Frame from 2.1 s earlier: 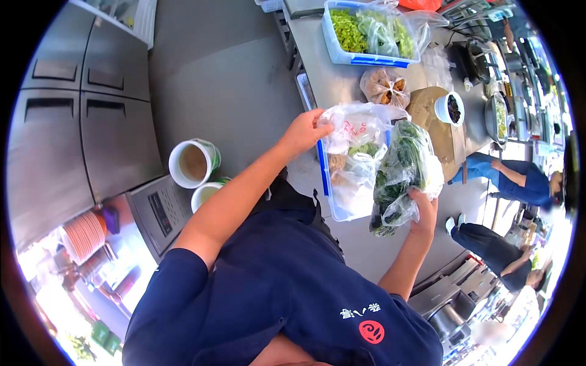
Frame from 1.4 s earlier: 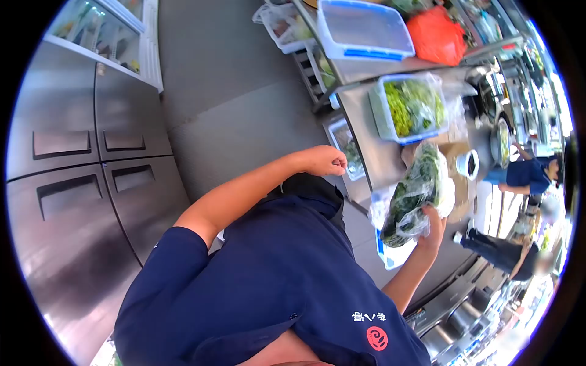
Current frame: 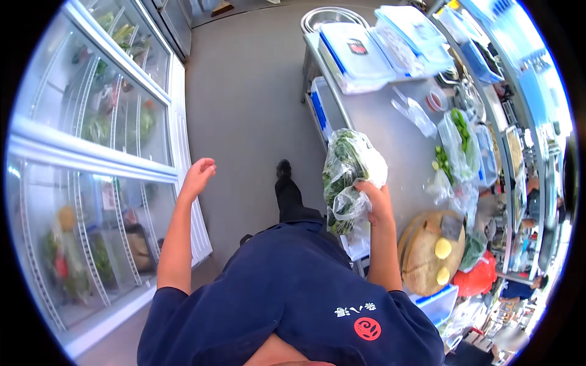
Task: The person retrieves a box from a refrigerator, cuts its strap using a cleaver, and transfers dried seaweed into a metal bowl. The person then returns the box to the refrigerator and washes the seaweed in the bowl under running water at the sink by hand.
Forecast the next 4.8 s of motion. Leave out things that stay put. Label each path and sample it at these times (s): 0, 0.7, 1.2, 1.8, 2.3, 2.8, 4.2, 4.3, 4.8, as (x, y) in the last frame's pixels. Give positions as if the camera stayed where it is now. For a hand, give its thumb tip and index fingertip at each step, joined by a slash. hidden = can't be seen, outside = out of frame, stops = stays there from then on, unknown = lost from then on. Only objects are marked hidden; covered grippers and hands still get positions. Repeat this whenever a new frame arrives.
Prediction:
plastic bag of leafy greens: (353, 180) (270, 7) outside outside outside hidden hidden hidden hidden
left hand: (212, 168)/(213, 164) (189, 142)/(188, 145) (202, 26)/(203, 28) outside (227, 3)/(227, 5) (212, 13)/(212, 14) outside outside outside
right hand: (358, 183)/(362, 165) (272, 1)/(276, 2) outside (394, 11)/(404, 14) (384, 5)/(390, 8) outside outside outside outside

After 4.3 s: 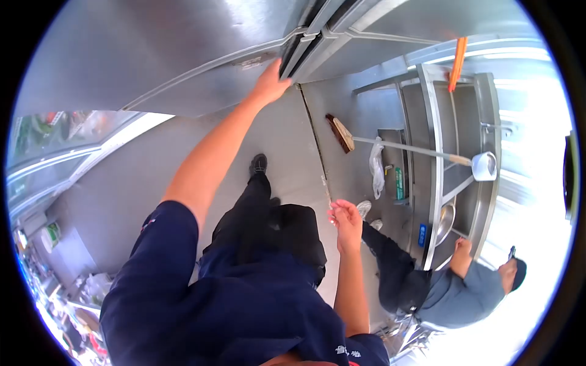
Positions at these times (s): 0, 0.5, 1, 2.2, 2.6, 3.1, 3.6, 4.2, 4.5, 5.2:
yellow cardboard box with white strap: hidden (264, 46) (264, 46) hidden (238, 39) (203, 103) (201, 113) (200, 114) stops
steel refrigerator door with small label: (215, 88) (219, 107) (193, 177) hidden (182, 195) (166, 172) (161, 171) (153, 175) (154, 171) (154, 153)
left hand: (289, 78)/(278, 58) (312, 127)/(294, 110) (222, 251)/(209, 252) unknown
right hand: (339, 209)/(338, 202) (357, 174)/(354, 170) (294, 126)/(292, 125) unknown

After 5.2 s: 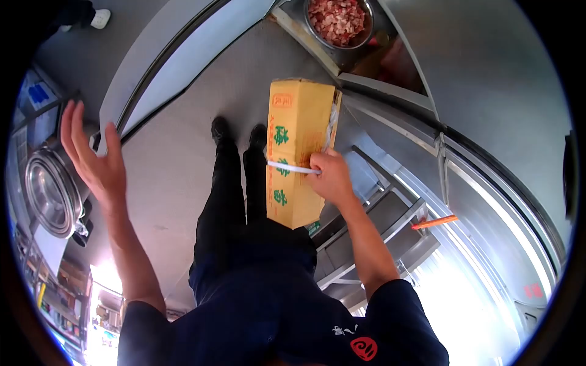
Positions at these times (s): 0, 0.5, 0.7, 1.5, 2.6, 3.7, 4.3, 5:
yellow cardboard box with white strap: (301, 152) (308, 157) (304, 158) (261, 168) (288, 172) (285, 182) (268, 182) (254, 152)
plain steel refrigerator door: (398, 142) (398, 142) (398, 142) (426, 171) (390, 210) (402, 198) (407, 163) (380, 174)
left hand: (108, 127)/(85, 106) (287, 186)/(293, 170) (291, 188)/(297, 172) (254, 181)/(242, 185) (280, 175)/(278, 180) (275, 188)/(271, 194) (257, 194)/(250, 199) (250, 166)/(243, 166)
right hand: (315, 171)/(322, 171) (310, 181)/(311, 177) (302, 186)/(305, 178) (412, 137)/(416, 141) (356, 214)/(369, 213) (373, 200)/(379, 200) (401, 156)/(408, 155) (366, 186)/(372, 185)

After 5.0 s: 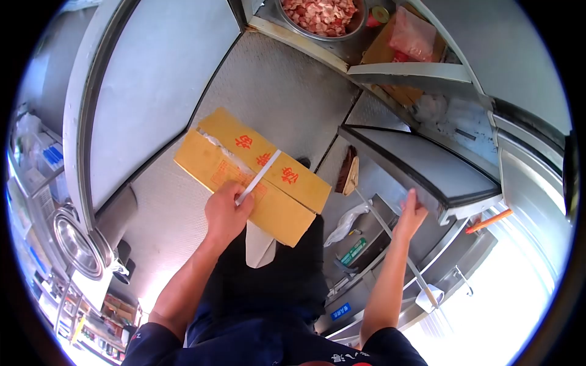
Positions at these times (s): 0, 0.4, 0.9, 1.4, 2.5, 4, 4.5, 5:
yellow cardboard box with white strap: (253, 178) (269, 121) (284, 92) stops
plain steel refrigerator door: (423, 174) (422, 187) stops
wide brown cardboard box: (398, 55) (398, 55) (405, 65) (403, 70) (422, 63) (406, 72) (400, 63) (400, 63)
left hand: (250, 195)/(242, 197) (265, 129)/(258, 132) (285, 93)/(279, 94) (276, 105)/(270, 104) stops
right hand: (408, 192)/(415, 189) (372, 122)/(371, 118) (402, 99)/(397, 99) (407, 103)/(401, 99) (437, 86)/(436, 86) (402, 99)/(404, 101) (367, 106)/(368, 101) (303, 116)/(303, 113)

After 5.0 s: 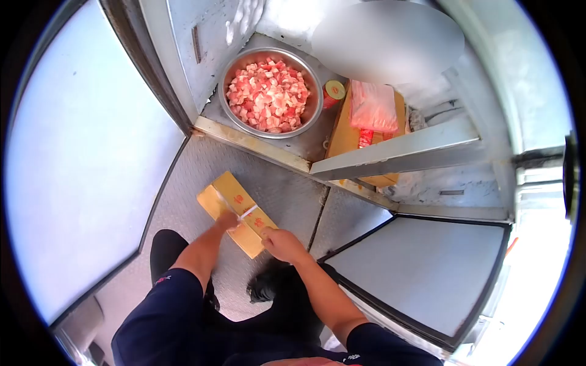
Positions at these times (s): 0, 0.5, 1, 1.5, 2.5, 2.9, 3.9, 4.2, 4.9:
steel refrigerator door with small label: (92, 160) (92, 160) (92, 160) (92, 160) (136, 173) (243, 145) hidden hidden hidden
plain steel refrigerator door: (426, 273) (426, 273) (446, 282) (471, 259) hidden hidden hidden hidden hidden
right hand: (266, 242)/(266, 237) (312, 283)/(311, 273) (478, 326)/(460, 329) (418, 308)/(416, 289) unknown

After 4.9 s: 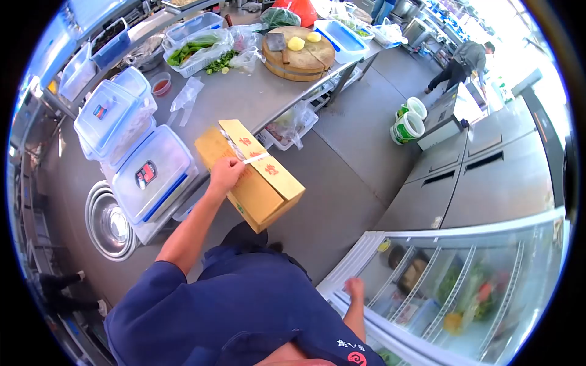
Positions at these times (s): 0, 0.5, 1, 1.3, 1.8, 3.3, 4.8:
yellow cardboard box with white strap: (249, 174) (244, 102) (245, 91) (246, 88) (243, 85) (242, 86) (238, 88)
left hand: (241, 164)/(239, 171) (242, 105)/(241, 110) (241, 98)/(238, 100) (242, 95)/(239, 98) (243, 91)/(241, 93) (218, 103)/(207, 96) (233, 98)/(223, 89)
right hand: (350, 275)/(347, 276) (352, 149)/(350, 149) (331, 58)/(329, 59) (285, 54)/(290, 52) (289, 43)/(290, 46) (300, 58)/(292, 45) (278, 78)/(268, 69)

